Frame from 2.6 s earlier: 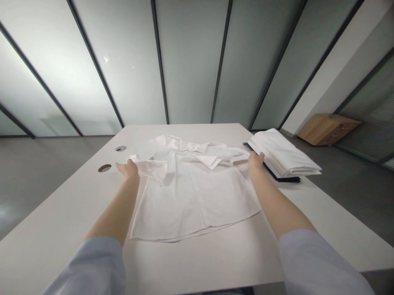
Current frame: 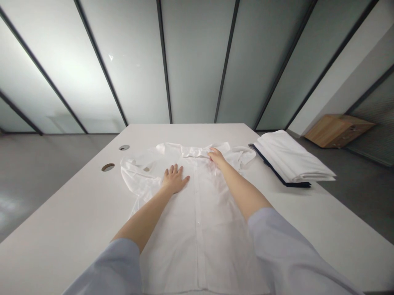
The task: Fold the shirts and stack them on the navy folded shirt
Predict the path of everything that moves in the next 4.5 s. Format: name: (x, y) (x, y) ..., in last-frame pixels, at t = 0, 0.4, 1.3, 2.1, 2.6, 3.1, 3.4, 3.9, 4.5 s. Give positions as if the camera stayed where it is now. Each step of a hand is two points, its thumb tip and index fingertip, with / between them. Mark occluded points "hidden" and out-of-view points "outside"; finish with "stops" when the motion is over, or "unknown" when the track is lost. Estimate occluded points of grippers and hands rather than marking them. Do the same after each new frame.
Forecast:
white button-up shirt: (197, 206) (196, 206) (197, 197) (196, 196) (198, 197) (198, 199) (197, 199) stops
left hand: (189, 177)/(182, 168) (189, 177)/(182, 168) (186, 172)/(182, 165) (186, 175)/(185, 168) (185, 173)/(183, 165) (176, 168)/(181, 161) (178, 180)/(185, 170) (178, 171)/(180, 165) (183, 170)/(189, 172)
right hand: (208, 154)/(207, 150) (204, 138)/(203, 136) (217, 174)/(221, 166) (245, 145)/(238, 146) (202, 178)/(200, 180) (229, 165)/(225, 168) (221, 168)/(220, 167) (215, 172)/(219, 161) (197, 182)/(197, 166)

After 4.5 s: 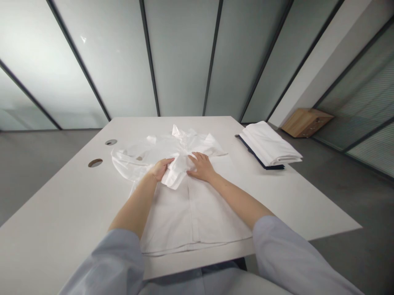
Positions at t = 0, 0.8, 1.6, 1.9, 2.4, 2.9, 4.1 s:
white button-up shirt: (188, 184) (188, 182) (188, 183) (188, 183) (187, 183) (186, 173) (187, 174)
left hand: (175, 160)/(181, 162) (166, 174)/(169, 173) (168, 179)/(163, 175) (161, 187)/(162, 175) (177, 183)/(173, 170) (178, 174)/(173, 163) (149, 162)/(150, 162)
right hand: (189, 172)/(189, 157) (200, 177)/(199, 169) (210, 166)/(210, 163) (216, 156)/(217, 151) (206, 159)/(209, 152) (198, 168)/(201, 160) (200, 169)/(201, 162)

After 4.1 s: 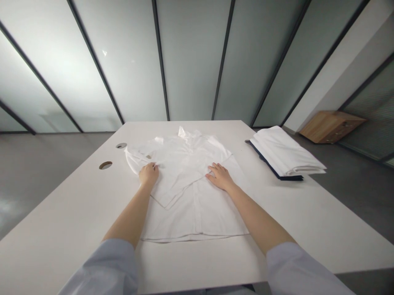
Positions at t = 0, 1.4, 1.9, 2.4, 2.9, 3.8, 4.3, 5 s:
white button-up shirt: (193, 180) (196, 182) (196, 183) (194, 184) (188, 183) (197, 197) stops
left hand: (155, 166)/(156, 166) (181, 176)/(179, 161) (169, 167)/(163, 154) (154, 150)/(154, 145) (153, 153)/(155, 146) (167, 156)/(165, 153) (153, 152)/(154, 153) (161, 152)/(161, 147)
right hand: (207, 175)/(208, 168) (234, 162)/(233, 161) (241, 177)/(242, 174) (229, 183)/(226, 179) (232, 183)/(232, 174) (219, 175)/(220, 170) stops

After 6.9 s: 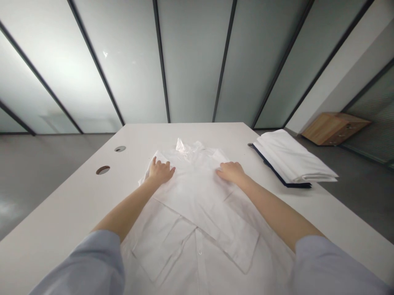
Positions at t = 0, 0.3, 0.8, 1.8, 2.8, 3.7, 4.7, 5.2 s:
white button-up shirt: (196, 213) (197, 213) (195, 216) (196, 213) (194, 207) (192, 177) (193, 176) (192, 168)
left hand: (175, 169)/(170, 167) (183, 167)/(180, 159) (180, 157)/(173, 153) (184, 155)/(183, 150) (198, 176)/(191, 165) (192, 169)/(187, 161) (188, 182)/(183, 181) (192, 186)/(187, 173)
right hand: (216, 171)/(220, 168) (205, 164)/(206, 158) (205, 157)/(204, 157) (208, 157)/(205, 158) (196, 160)/(202, 153) (196, 171)/(200, 163) (200, 185)/(203, 183) (203, 180)/(202, 172)

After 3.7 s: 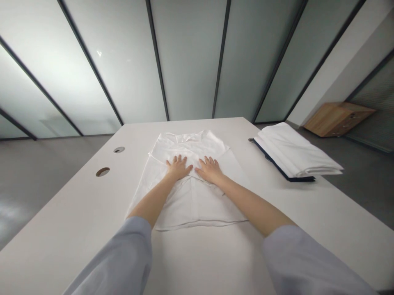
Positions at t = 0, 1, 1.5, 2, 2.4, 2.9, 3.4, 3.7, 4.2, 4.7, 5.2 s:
white button-up shirt: (192, 175) (193, 174) (192, 166) (192, 165) (192, 160) (192, 159) (192, 154) (192, 154) (194, 165) (193, 169) (196, 187)
left hand: (192, 166)/(186, 158) (188, 179)/(183, 179) (192, 184)/(187, 171) (192, 183)/(186, 184) (198, 191)/(189, 178) (192, 188)/(191, 183) (161, 173)/(165, 168) (164, 175)/(167, 170) (153, 159)/(155, 161) (161, 166)/(161, 167) (156, 168)/(157, 169)
right hand: (195, 169)/(200, 160) (200, 183)/(203, 180) (203, 177)/(202, 169) (201, 182)/(202, 183) (196, 184)/(197, 174) (198, 193)/(196, 176) (223, 173)/(216, 167) (223, 172)/(215, 168) (234, 162)/(227, 160) (223, 165)/(221, 164) (235, 172)/(231, 172)

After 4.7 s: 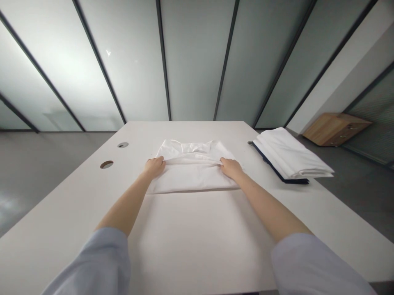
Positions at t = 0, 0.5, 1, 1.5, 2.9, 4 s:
white button-up shirt: (193, 167) (196, 184) (198, 173) (193, 176) (195, 169) (184, 163)
left hand: (163, 162)/(162, 164) (159, 163)/(160, 165) (164, 150)/(163, 150) (188, 161)/(185, 154) (176, 175)/(171, 166) (188, 175)/(180, 168)
right hand: (222, 165)/(220, 165) (234, 172)/(230, 172) (229, 150)/(228, 150) (206, 159)/(209, 153) (208, 175)/(210, 168) (203, 172)/(205, 164)

